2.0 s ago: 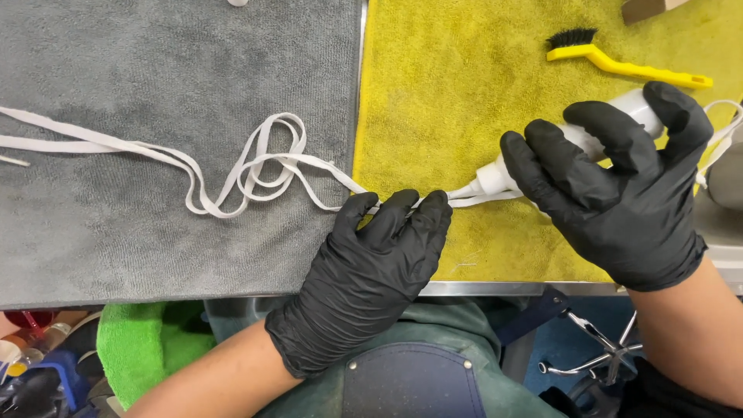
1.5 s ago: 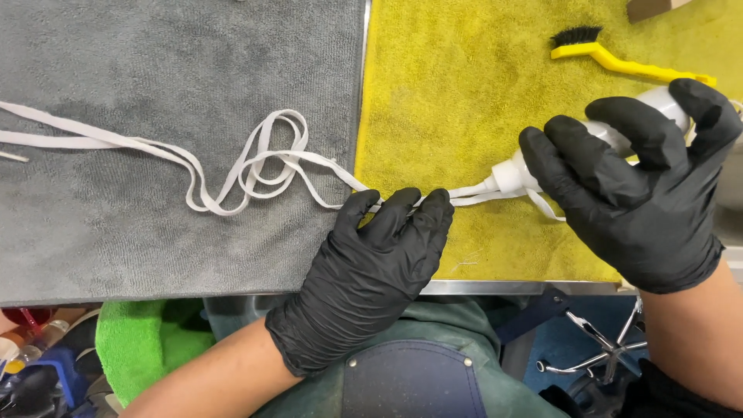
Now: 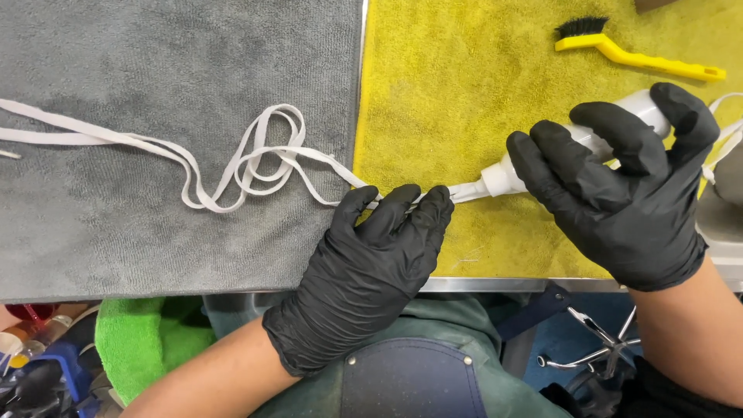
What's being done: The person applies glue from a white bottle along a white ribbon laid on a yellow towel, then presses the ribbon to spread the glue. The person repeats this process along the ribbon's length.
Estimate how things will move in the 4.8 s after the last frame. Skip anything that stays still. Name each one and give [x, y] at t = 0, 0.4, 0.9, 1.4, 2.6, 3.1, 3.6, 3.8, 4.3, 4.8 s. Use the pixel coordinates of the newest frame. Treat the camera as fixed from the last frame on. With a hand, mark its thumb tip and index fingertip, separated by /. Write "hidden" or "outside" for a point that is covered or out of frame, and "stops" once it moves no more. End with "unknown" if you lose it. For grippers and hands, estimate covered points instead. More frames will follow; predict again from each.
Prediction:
white squeeze bottle: [580, 142] [580, 147] [579, 149] [609, 138] [588, 145] [583, 58] outside stops
pair of white flat laces: [360, 188] [359, 188] [359, 187] [359, 187] [358, 186] [357, 181] [355, 180] [353, 179] [397, 206] [422, 189]
left hand: [409, 238]/[449, 201] [411, 232]/[448, 201] [410, 230]/[446, 201] [415, 237]/[448, 205] [431, 254]/[447, 204] [428, 247]/[440, 207] [422, 209]/[427, 197] [417, 210]/[419, 207] [431, 213]/[437, 224] [398, 207]/[382, 198]
right hand: [552, 122]/[515, 137] [545, 127]/[515, 140] [546, 129]/[515, 142] [556, 124]/[541, 133] [546, 127]/[521, 139] unknown

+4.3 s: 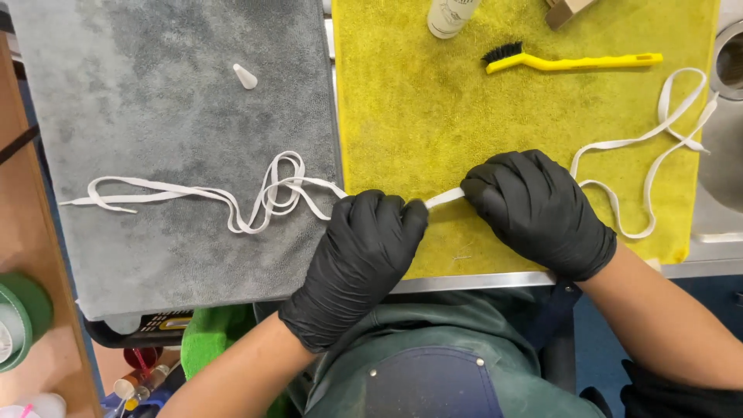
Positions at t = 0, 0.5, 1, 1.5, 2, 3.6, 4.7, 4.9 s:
white squeeze bottle: [452, 15] [452, 15] [452, 15] [452, 15] [452, 15] [445, 11] [447, 133] [451, 134]
pair of white flat laces: [371, 207] [389, 192] [385, 194] [382, 194] [405, 192] [358, 201] [363, 201] [365, 200]
left hand: [393, 206]/[402, 215] [369, 206]/[362, 203] [359, 212]/[362, 208] [378, 224]/[366, 196] [382, 206]/[376, 190] [475, 282]/[427, 194] [471, 280]/[433, 195] [471, 282]/[433, 195]
right hand: [485, 179]/[471, 184] [427, 197]/[437, 191] [425, 194]/[419, 190] [425, 203]/[430, 193] [429, 195]/[432, 190] [430, 24]/[448, 12] [454, 96]/[427, 108] [458, 96]/[430, 108]

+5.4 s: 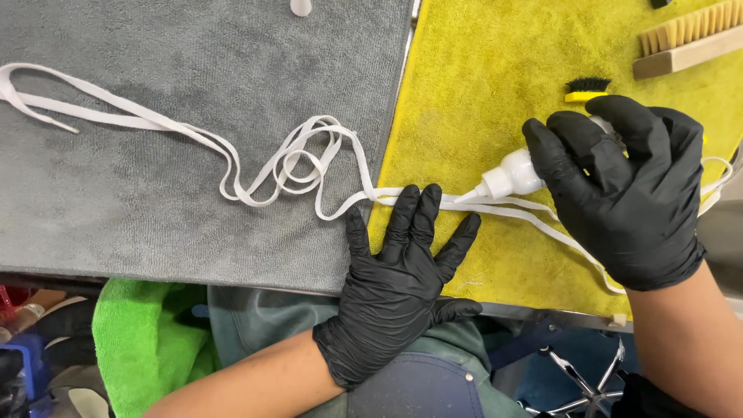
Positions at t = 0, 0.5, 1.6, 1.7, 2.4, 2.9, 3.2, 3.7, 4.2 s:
white squeeze bottle: [541, 164] [574, 149] [620, 11] stops
pair of white flat laces: [388, 196] [389, 196] [430, 198] [428, 198] [413, 205] [369, 199] [379, 210] [381, 206] [378, 197]
left hand: [480, 311]/[476, 218] [480, 312]/[480, 220] [389, 193]/[415, 186] [391, 199]/[417, 185] [299, 202]/[293, 197] [242, 200]/[226, 211] [252, 196]/[241, 199] [252, 195]/[235, 200] [221, 215]/[210, 143]
right hand: [556, 125]/[527, 121] [549, 136]/[580, 102] [535, 216]/[552, 195] [539, 218]/[545, 204] [555, 232]/[547, 227] [651, 215]/[669, 203] [474, 226]/[488, 192] [505, 213]/[510, 208] [500, 200]/[502, 181]

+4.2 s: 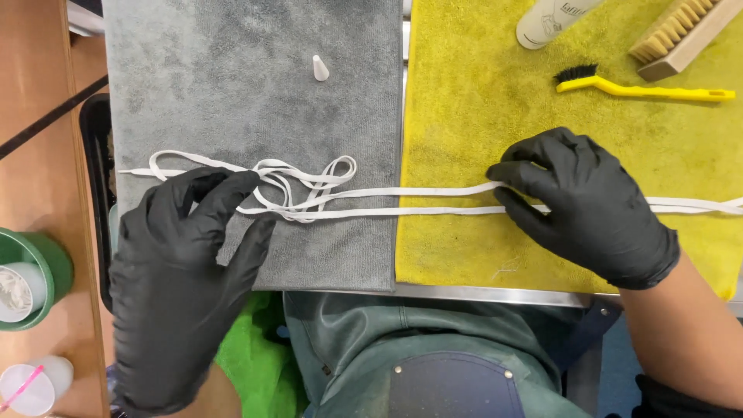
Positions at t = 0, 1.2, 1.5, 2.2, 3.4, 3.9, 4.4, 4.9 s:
white squeeze bottle: [554, 20] [554, 20] [554, 20] [565, 36] [492, 166] [493, 163] [490, 160] [500, 154]
pair of white flat laces: [395, 202] [440, 208] [441, 206] [377, 207] [383, 206] stops
left hand: [272, 221]/[260, 174] [436, 237]/[434, 212] [443, 250]/[433, 216] [443, 257]/[431, 214] [439, 250]/[428, 211] stops
right hand: [501, 187]/[497, 171] [496, 204]/[457, 198] [488, 202]/[471, 197] [519, 69]/[542, 20] [505, 135]/[470, 135] [491, 134]/[499, 125] [483, 130]/[509, 122] [499, 141]/[487, 109]

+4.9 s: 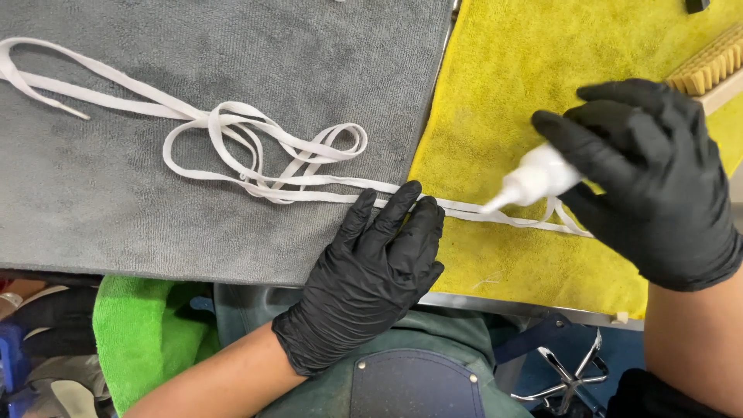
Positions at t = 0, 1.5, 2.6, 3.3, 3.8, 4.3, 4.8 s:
white squeeze bottle: [551, 170] [676, 45] stops
pair of white flat laces: [383, 195] [458, 217] [455, 232] [508, 223] [513, 222] [516, 225] [520, 228]
left hand: [442, 261]/[442, 215] [460, 229]/[446, 202] [411, 248]/[450, 216] [483, 229]/[512, 221] [475, 213]/[511, 201] [509, 206]/[494, 218] [525, 227]/[493, 232]
right hand: [543, 150]/[550, 111] [501, 221]/[515, 220] [582, 249]/[561, 224] [586, 249]/[582, 246] [551, 216]/[558, 201] [560, 217]/[563, 208] [562, 229]/[554, 221]

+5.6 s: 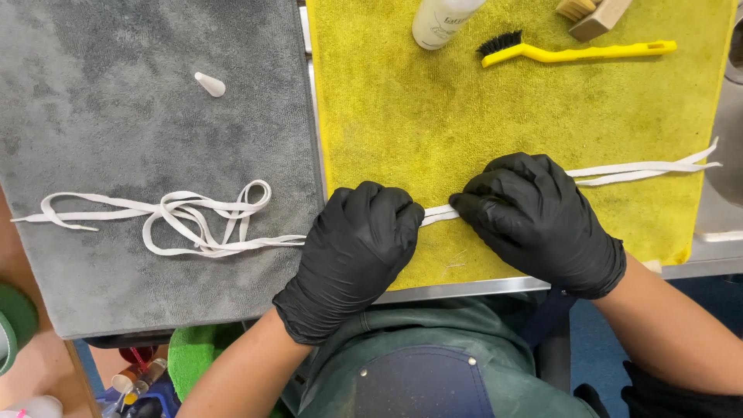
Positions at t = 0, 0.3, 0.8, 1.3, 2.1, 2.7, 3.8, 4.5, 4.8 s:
white squeeze bottle: [442, 20] [442, 20] [442, 20] outside [517, 258] [503, 249] [510, 252] [507, 249] [513, 252]
left hand: [403, 203]/[400, 223] [420, 224]/[433, 215] [411, 231]/[427, 224] [397, 251]/[423, 229] [393, 252]/[416, 227] stops
right hand: [461, 204]/[454, 196] [464, 204]/[456, 199] [483, 203]/[458, 200] [416, 32]/outside [501, 284]/[511, 230] [496, 266]/[501, 217] [501, 270]/[513, 218] [501, 263]/[509, 214] [505, 267]/[515, 220]

